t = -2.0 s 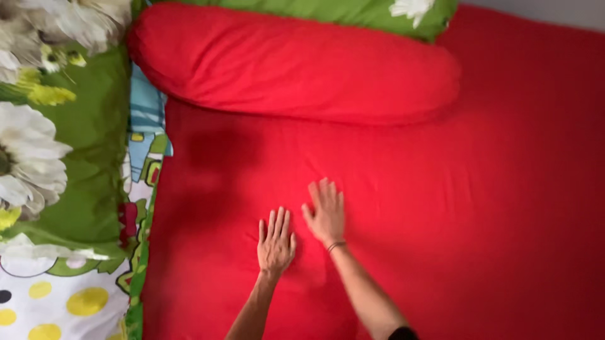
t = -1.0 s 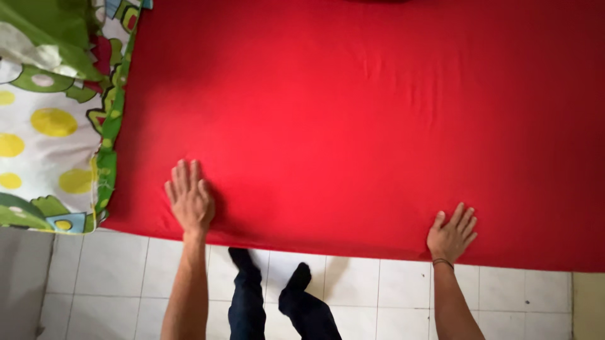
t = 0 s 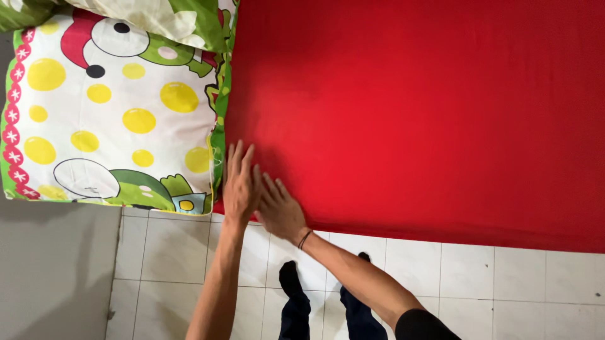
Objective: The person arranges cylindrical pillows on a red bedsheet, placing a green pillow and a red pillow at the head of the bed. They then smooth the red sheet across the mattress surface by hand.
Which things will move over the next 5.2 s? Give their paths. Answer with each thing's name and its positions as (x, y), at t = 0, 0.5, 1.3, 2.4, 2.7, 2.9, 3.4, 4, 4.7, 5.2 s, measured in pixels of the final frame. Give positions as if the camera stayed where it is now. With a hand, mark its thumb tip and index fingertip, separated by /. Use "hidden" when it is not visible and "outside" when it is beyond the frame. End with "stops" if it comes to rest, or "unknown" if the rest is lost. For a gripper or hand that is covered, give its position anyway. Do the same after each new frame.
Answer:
red bedsheet: (425, 109) (420, 107) (385, 103) (395, 108) (409, 123) (411, 135) (437, 156) (456, 150) (456, 148) (485, 130)
left hand: (253, 169)/(247, 150) (243, 213)/(220, 213) (238, 197)/(237, 191) (165, 186)/(165, 183) (210, 204)/(210, 199) (256, 219)/(257, 214) (300, 258)/(294, 256) (518, 223)/(528, 201) (545, 230)/(563, 210) (570, 232)/(595, 208)
right hand: (255, 211)/(252, 187) (356, 212)/(359, 181) (235, 209)/(236, 179) (205, 208)/(199, 185) (263, 211)/(266, 182) (319, 221)/(326, 196) (467, 246)/(480, 225) (518, 247)/(523, 248) (490, 242)/(479, 240) (493, 243)/(489, 242)

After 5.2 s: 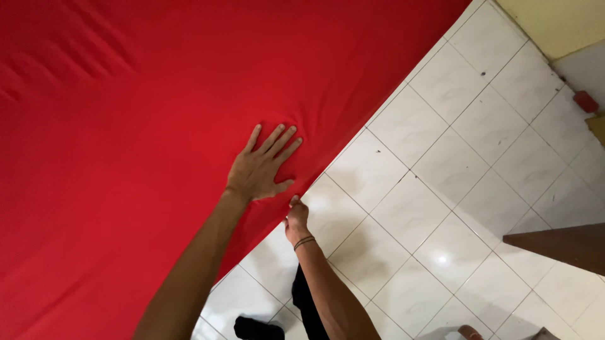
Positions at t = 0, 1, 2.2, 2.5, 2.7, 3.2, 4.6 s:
red bedsheet: (161, 113) (205, 37) (265, 22) (260, 17) outside outside outside
left hand: (293, 183)/(300, 138) (375, 132)/(385, 85) (465, 58)/(473, 38) (504, 11)/outside (422, 14)/outside (209, 85)/(185, 67) (30, 56)/outside
right hand: (296, 196)/(288, 200) (393, 118)/(374, 118) (414, 85)/(415, 81) (439, 89)/(436, 90) (440, 67)/(442, 56) (227, 64)/(214, 40) outside

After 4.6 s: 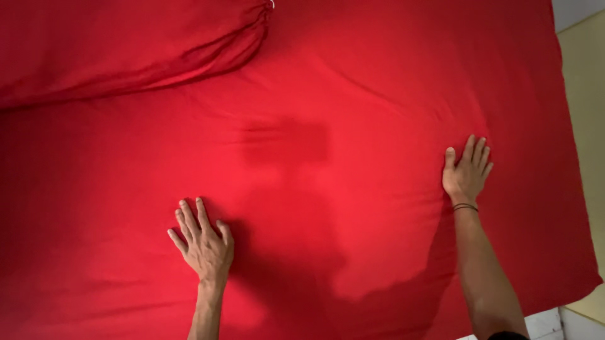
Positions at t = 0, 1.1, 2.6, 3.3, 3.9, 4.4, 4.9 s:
red bedsheet: (293, 170) (300, 151) (290, 151) (312, 142) (347, 153) (364, 164) (368, 167)
left hand: (218, 219)/(197, 196) (216, 131)/(200, 107) (256, 175)/(226, 164) (331, 120)/(310, 93) (467, 147)/(469, 118) (530, 179)/(534, 152) (565, 200)/(562, 165)
right hand: (446, 146)/(471, 131) (467, 129)/(492, 116) (240, 154)/(227, 128) (393, 72)/(410, 46) (541, 124)/(555, 109) (575, 115)/(558, 126) (535, 133)/(528, 141)

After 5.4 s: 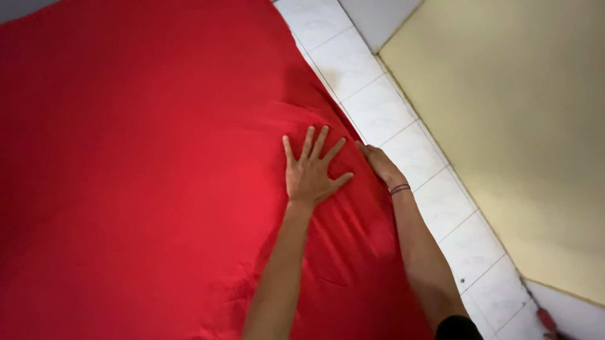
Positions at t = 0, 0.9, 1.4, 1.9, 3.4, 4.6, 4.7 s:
red bedsheet: (170, 179) (163, 203) (74, 176) (26, 165) (52, 77) (58, 58) (59, 59)
left hand: (353, 175)/(343, 136) (364, 186)/(363, 168) (88, 186)/(70, 167) (6, 173)/outside (21, 8)/outside (14, 10)/outside (20, 9)/outside
right hand: (357, 141)/(354, 149) (348, 142)/(356, 148) (249, 148)/(247, 128) (21, 174)/outside outside outside outside

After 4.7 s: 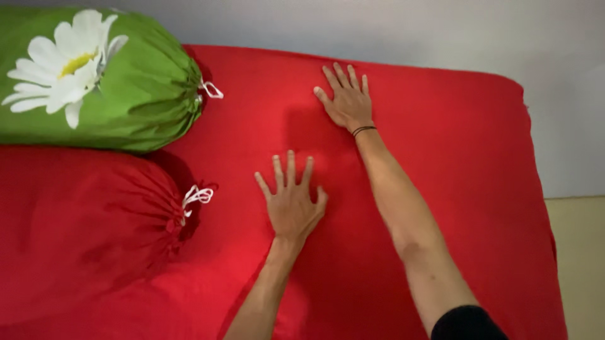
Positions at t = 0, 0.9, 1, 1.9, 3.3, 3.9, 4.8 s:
red bedsheet: (321, 227) (313, 280) (306, 290) outside outside outside outside
left hand: (318, 188)/(307, 156) (336, 203)/(328, 171) (347, 230)/(334, 197) outside outside outside outside
right hand: (316, 91)/(327, 66) (438, 158)/(462, 139) (456, 177)/(480, 158) (424, 330)/(443, 298) outside outside outside

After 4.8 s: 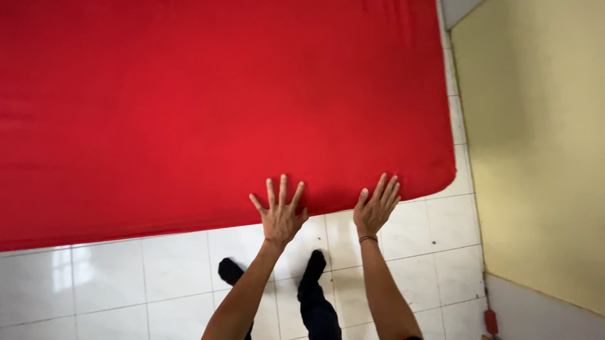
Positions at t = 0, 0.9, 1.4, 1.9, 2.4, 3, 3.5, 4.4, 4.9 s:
red bedsheet: (217, 104) (279, 91) (194, 82) (50, 85) outside outside outside outside outside
left hand: (306, 210)/(302, 184) (317, 205)/(322, 188) (230, 190)/(205, 175) (215, 219)/(209, 198) (65, 152)/(30, 131) (68, 166)/(40, 148) (80, 188)/(57, 167) outside outside
right hand: (369, 188)/(388, 176) (368, 206)/(371, 197) (375, 180)/(398, 169) (232, 199)/(248, 174) (178, 146)/(192, 118) (81, 43)/(93, 5) outside outside/(17, 339) outside

